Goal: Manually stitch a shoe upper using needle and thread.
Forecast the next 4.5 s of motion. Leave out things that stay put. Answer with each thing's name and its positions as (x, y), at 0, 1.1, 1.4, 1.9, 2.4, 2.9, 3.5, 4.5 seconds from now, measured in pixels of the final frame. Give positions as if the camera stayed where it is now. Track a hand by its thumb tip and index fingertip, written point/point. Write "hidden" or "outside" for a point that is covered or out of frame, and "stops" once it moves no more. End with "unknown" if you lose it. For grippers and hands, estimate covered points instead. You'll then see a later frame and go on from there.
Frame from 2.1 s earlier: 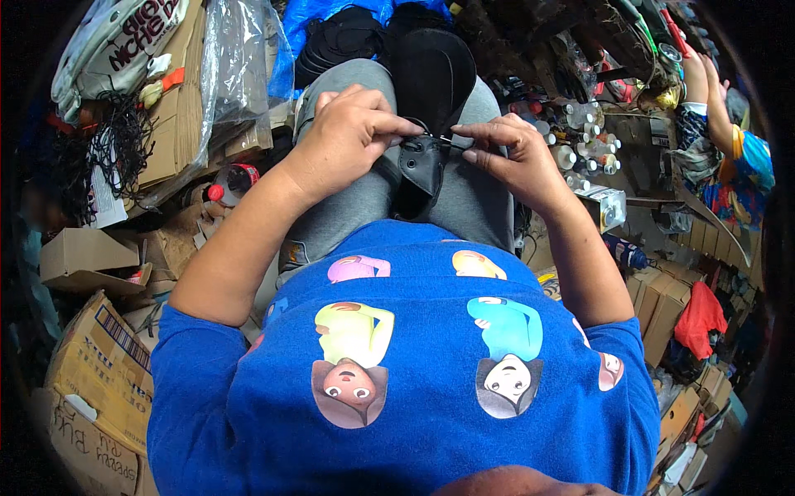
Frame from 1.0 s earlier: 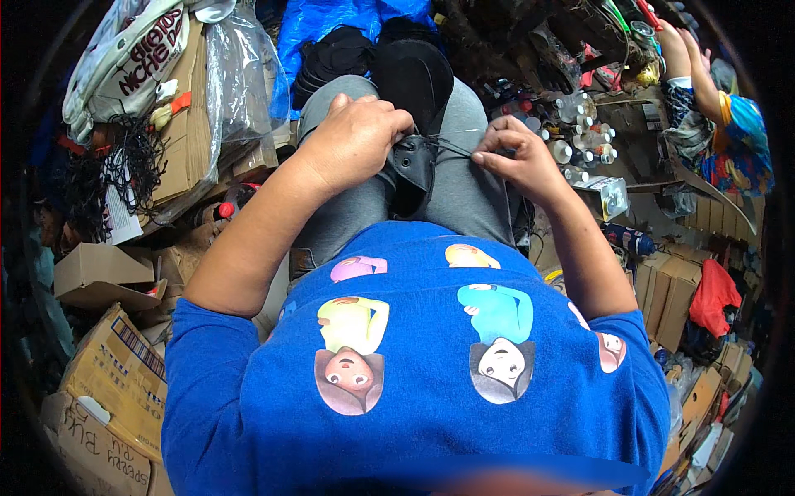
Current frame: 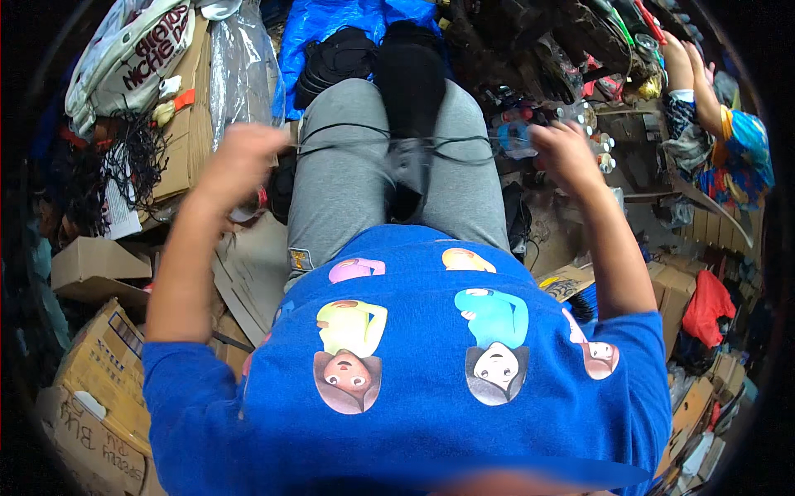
right hand: (539, 149)/(531, 139) (640, 215)/(643, 200) (459, 162)/(457, 153) (512, 138)/(502, 127) (456, 140)/(448, 126) (447, 152)/(440, 140) (459, 152)/(440, 145) (461, 145)/(469, 131)

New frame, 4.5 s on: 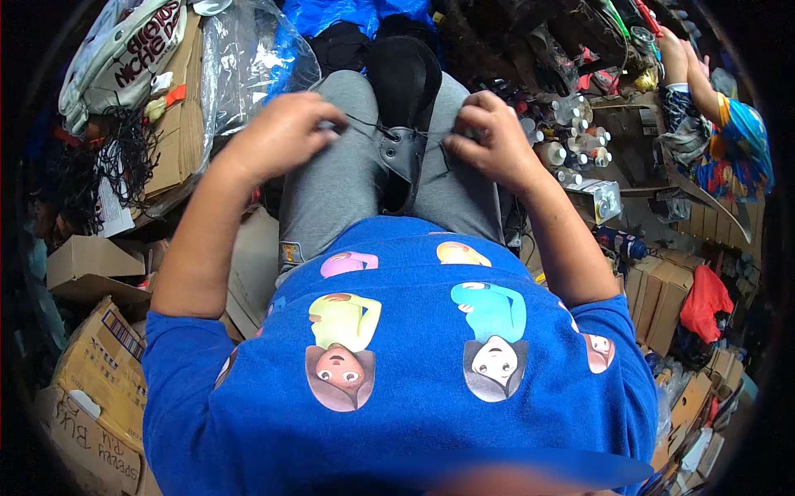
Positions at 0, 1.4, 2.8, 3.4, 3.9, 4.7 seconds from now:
black leather shoe upper: (401, 119) (401, 119) (401, 119) (401, 119) (403, 104) (372, 135)
black thread with needles: (429, 134) (438, 140) (433, 141) (432, 152) (340, 126) (351, 186)
left hand: (332, 137)/(346, 117) (163, 342)/(196, 293) outside (385, 228)/(396, 159) (418, 187)/(401, 145) outside
right hand: (453, 137)/(461, 123) (521, 163)/(520, 148) (510, 145)/(512, 128) outside (422, 108)/(440, 83) unknown

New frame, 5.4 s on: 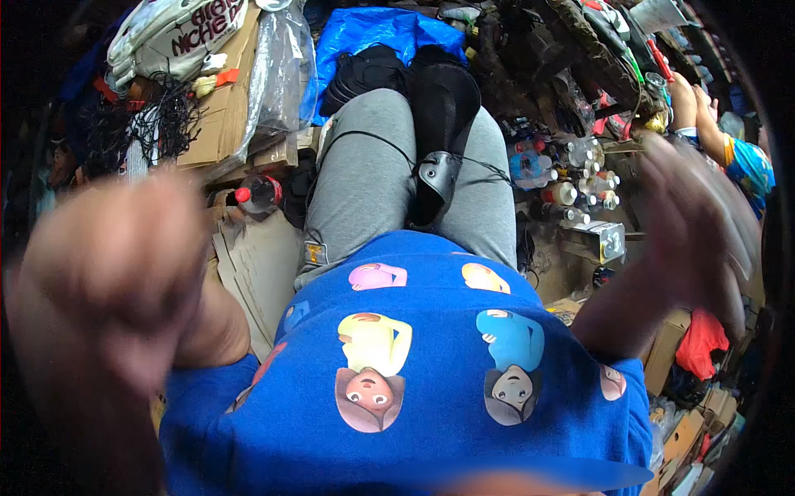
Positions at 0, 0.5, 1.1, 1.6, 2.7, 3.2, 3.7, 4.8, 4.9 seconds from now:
black leather shoe upper: (441, 139) (450, 150) (461, 138) (468, 145) (457, 158) (457, 157) (458, 150) (453, 144) (453, 145)
black thread with needles: (472, 161) (356, 209) (489, 171) (489, 185) (492, 170) (468, 160) (485, 171) (480, 161) (480, 162)
left hand: (137, 244)/(115, 171) (465, 142)/(470, 117) (466, 166)/(462, 129) (447, 204)/(440, 174) (471, 148)/(473, 129) (470, 148)/(474, 129) (458, 137)/(469, 129) (449, 134)/(473, 131) (450, 134)/(474, 131)
right hand: (708, 243)/(663, 167) (472, 170)/(478, 163) (500, 145)/(498, 124) (474, 143)/(491, 144) (528, 180)/(525, 187) (474, 174)/(483, 168) (508, 178)/(494, 160) (496, 161)/(480, 145) (496, 160)/(480, 145)

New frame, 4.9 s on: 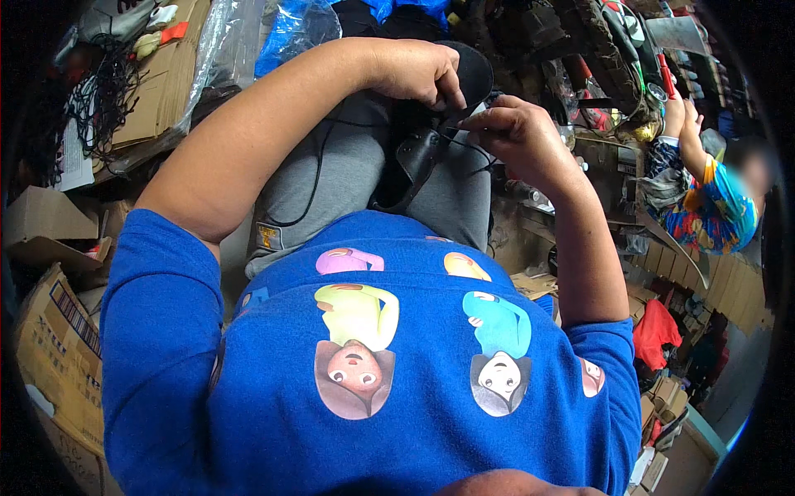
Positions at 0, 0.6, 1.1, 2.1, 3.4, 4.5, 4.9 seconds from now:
black thread with needles: (462, 144) (462, 143) (462, 139) (404, 115) (446, 139) (439, 134) (450, 137)
left hand: (432, 108)/(458, 108) (443, 116)/(467, 107) (431, 124)/(469, 109) (307, 70)/(336, 56) (401, 129)/(419, 129) (422, 132)/(419, 124) (414, 123)/(418, 119)
right hand: (481, 145)/(465, 126) (471, 144)/(461, 130) (478, 144)/(464, 130) (463, 169)/(448, 140) (484, 146)/(455, 132) (449, 139)/(453, 135) (464, 150)/(466, 146)

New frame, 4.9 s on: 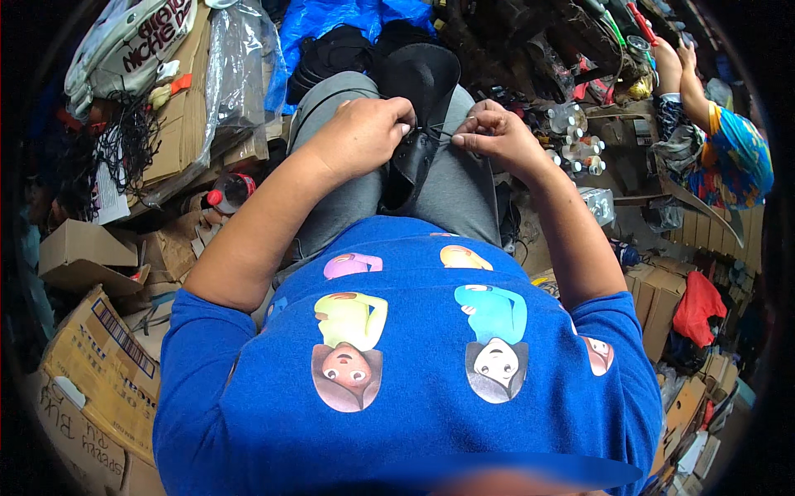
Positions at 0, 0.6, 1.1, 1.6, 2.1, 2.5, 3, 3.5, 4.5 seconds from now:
black thread with needles: (440, 134) (448, 141) (475, 116) (455, 125) (430, 125) (440, 127) (427, 128) (437, 123) (425, 110)
left hand: (402, 126)/(406, 123) (439, 143)/(411, 131) (435, 143)/(415, 128) (406, 130)/(413, 122) (401, 129)/(410, 121) (353, 129)/(363, 118) (398, 130)/(407, 126) (209, 141)/(212, 134) unknown
right hand: (456, 143)/(460, 140) (452, 161)/(458, 153) (515, 105)/(514, 108) (485, 159)/(482, 145) (458, 131)/(448, 123) (472, 133)/(468, 121) (462, 129)/(454, 126) (580, 141)/(580, 139) (654, 215)/(657, 202)

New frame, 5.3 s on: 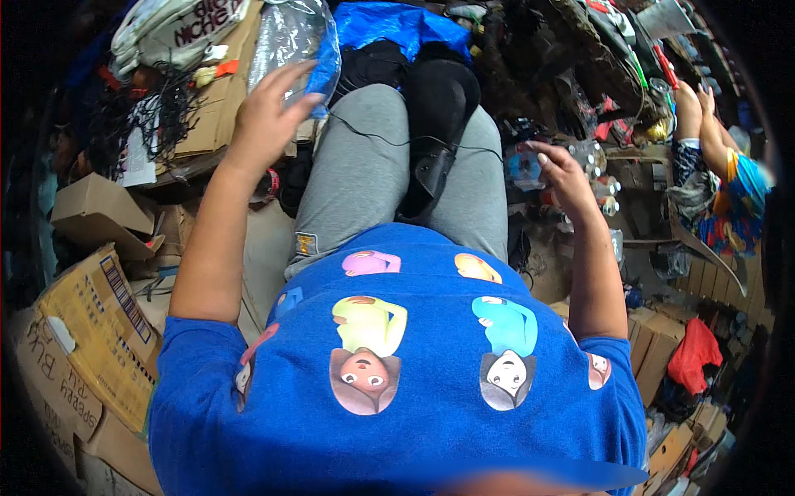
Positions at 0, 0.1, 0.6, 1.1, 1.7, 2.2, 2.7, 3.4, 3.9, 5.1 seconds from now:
black leather shoe upper: (436, 130) (436, 130) (449, 143) (447, 144) (450, 146) (446, 141) (438, 135) stops
black thread with needles: (456, 146) (465, 149) (469, 148) (466, 155) (467, 161) (458, 149) (462, 165) (448, 149) (441, 144) (451, 149)
left hand: (316, 100)/(316, 76) (389, 120)/(408, 85) (452, 146)/(454, 134) (447, 145)/(457, 141) (440, 145)/(459, 144) (449, 131)/(482, 102) (358, 106)/(341, 118) (358, 43)/(358, 83) (360, 45)/(358, 84) (354, 83)/(343, 76)
right hand: (531, 156)/(520, 148) (526, 152)/(519, 140) (488, 152)/(480, 142) (474, 167)/(471, 153) (481, 161)/(474, 157) (466, 152)/(469, 142) (555, 114)/(541, 110) (467, 170)/(471, 140) (482, 149)/(485, 135) (533, 177)/(537, 147)

